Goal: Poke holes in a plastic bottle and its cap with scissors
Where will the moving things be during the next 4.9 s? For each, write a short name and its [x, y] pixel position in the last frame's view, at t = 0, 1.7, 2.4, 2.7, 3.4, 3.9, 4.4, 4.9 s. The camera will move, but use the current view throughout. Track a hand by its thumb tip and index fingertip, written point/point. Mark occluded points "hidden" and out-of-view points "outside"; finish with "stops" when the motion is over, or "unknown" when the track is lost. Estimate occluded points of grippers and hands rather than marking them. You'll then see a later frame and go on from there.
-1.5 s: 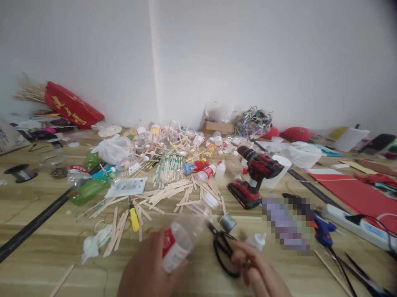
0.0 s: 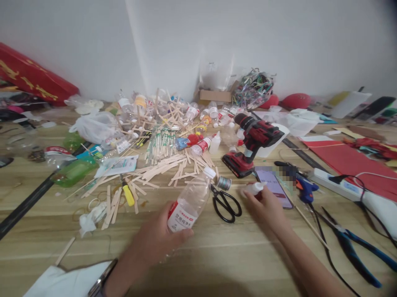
clear plastic bottle with red and white label: [185, 212] [164, 282] [158, 263] [162, 262] [157, 263] [159, 266] [162, 264] [159, 261]
white bottle cap: [210, 172] [209, 234] [200, 216] stops
black scissors: [224, 201] [224, 201] [214, 192] [218, 201] [227, 215] [230, 204] [239, 213] hidden
left hand: [189, 228]/[183, 212] [193, 283]/[197, 229] [186, 214]/[193, 215] [185, 209]/[197, 214] [180, 207]/[192, 213] [181, 207]/[191, 212] [182, 208]/[191, 214] [182, 208]/[189, 216]
right hand: [244, 191]/[248, 191] [204, 238]/[200, 236] [210, 207]/[213, 208] [224, 207]/[223, 200] [231, 220]/[217, 201] [230, 201]/[213, 188] [233, 207]/[217, 207] unknown

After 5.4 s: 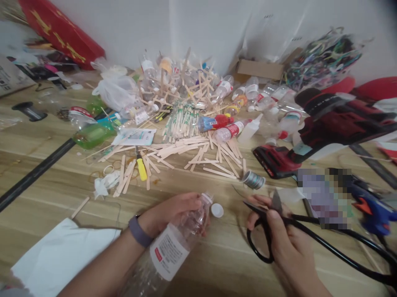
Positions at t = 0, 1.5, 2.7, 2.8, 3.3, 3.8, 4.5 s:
clear plastic bottle with red and white label: [171, 250] [176, 259] [174, 248] [173, 248] outside outside outside
black scissors: hidden [243, 230] [228, 245] [228, 251] [226, 261] stops
left hand: [202, 204]/[208, 210] [216, 218]/[214, 220] [209, 198]/[209, 202] [204, 195]/[208, 198] [127, 229]/[153, 205] [83, 199]/[86, 193] [88, 178]/[94, 181]

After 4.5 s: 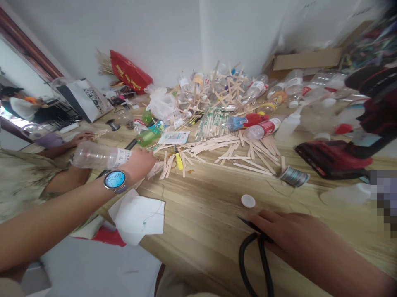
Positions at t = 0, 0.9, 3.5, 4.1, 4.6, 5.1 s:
clear plastic bottle with red and white label: [109, 158] [191, 223] [222, 226] [218, 227] [216, 227] [215, 223]
black scissors: [256, 246] [287, 237] [275, 228] [271, 232] [275, 229] [277, 230]
left hand: [146, 162]/[149, 165] [229, 186]/[226, 188] [261, 192]/[255, 201] [250, 187]/[254, 199] [250, 186]/[247, 200] [247, 184]/[245, 198]
right hand: [274, 227]/[248, 221] [277, 210]/[250, 196] [286, 212]/[260, 188] [283, 215]/[256, 192] [280, 207]/[255, 194] [284, 209]/[252, 192]

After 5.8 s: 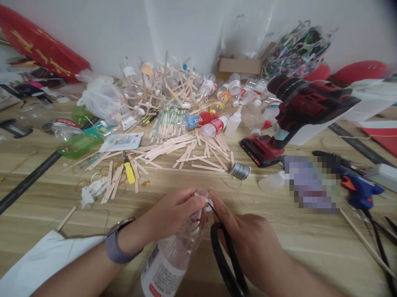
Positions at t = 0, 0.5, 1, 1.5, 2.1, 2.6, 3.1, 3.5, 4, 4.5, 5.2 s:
black scissors: [225, 245] [228, 244] [229, 245] [256, 239] [237, 245] [236, 245] [235, 245] [244, 242] [248, 241] [253, 240] [247, 235]
right hand: [233, 216]/[214, 181] [230, 215]/[213, 180] [231, 216]/[211, 182] [228, 208]/[216, 191] [224, 216]/[211, 185] [222, 217]/[212, 185] [232, 214]/[210, 183] [222, 210]/[212, 197] [234, 204]/[210, 188] [224, 213]/[211, 202] [225, 219]/[213, 184]

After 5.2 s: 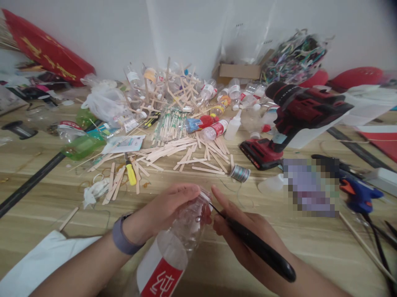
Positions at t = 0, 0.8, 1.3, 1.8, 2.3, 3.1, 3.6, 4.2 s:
black scissors: [245, 235] [249, 242] [244, 243] [246, 245] [241, 246] [248, 242] [246, 245] [235, 247]
left hand: [203, 188]/[210, 212] [202, 189]/[209, 208] [202, 190]/[209, 211] [205, 195]/[209, 213] [207, 193]/[209, 218] [207, 194]/[206, 218] [205, 191]/[208, 217] [209, 200]/[210, 211]
right hand: [224, 220]/[212, 186] [225, 218]/[211, 192] [221, 219]/[209, 194] [222, 219]/[208, 195] [223, 220]/[211, 193] [222, 219]/[206, 196] [222, 219]/[207, 195] [225, 220]/[202, 193]

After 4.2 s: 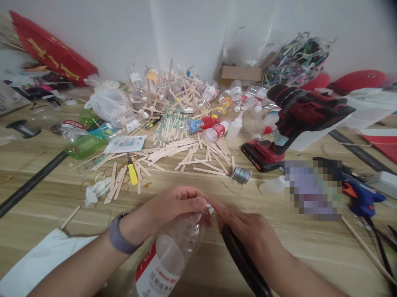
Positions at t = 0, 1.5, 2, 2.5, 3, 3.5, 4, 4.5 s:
clear plastic bottle with red and white label: [166, 260] [164, 261] [164, 261] [156, 263] [158, 262] [159, 262] [155, 264] [163, 263]
black scissors: [237, 248] [246, 243] [243, 248] [239, 252] [246, 232] [241, 247] [250, 244] [252, 231]
left hand: [211, 201]/[212, 212] [206, 195]/[211, 216] [211, 202]/[209, 210] [211, 200]/[207, 218] [207, 192]/[209, 220] [208, 192]/[211, 222] [208, 197]/[215, 219] [212, 194]/[211, 225]
right hand: [227, 221]/[204, 194] [222, 220]/[205, 195] [228, 224]/[205, 200] [230, 221]/[201, 199] [221, 225]/[202, 197] [226, 222]/[202, 198] [234, 214]/[207, 197] [216, 219]/[199, 207]

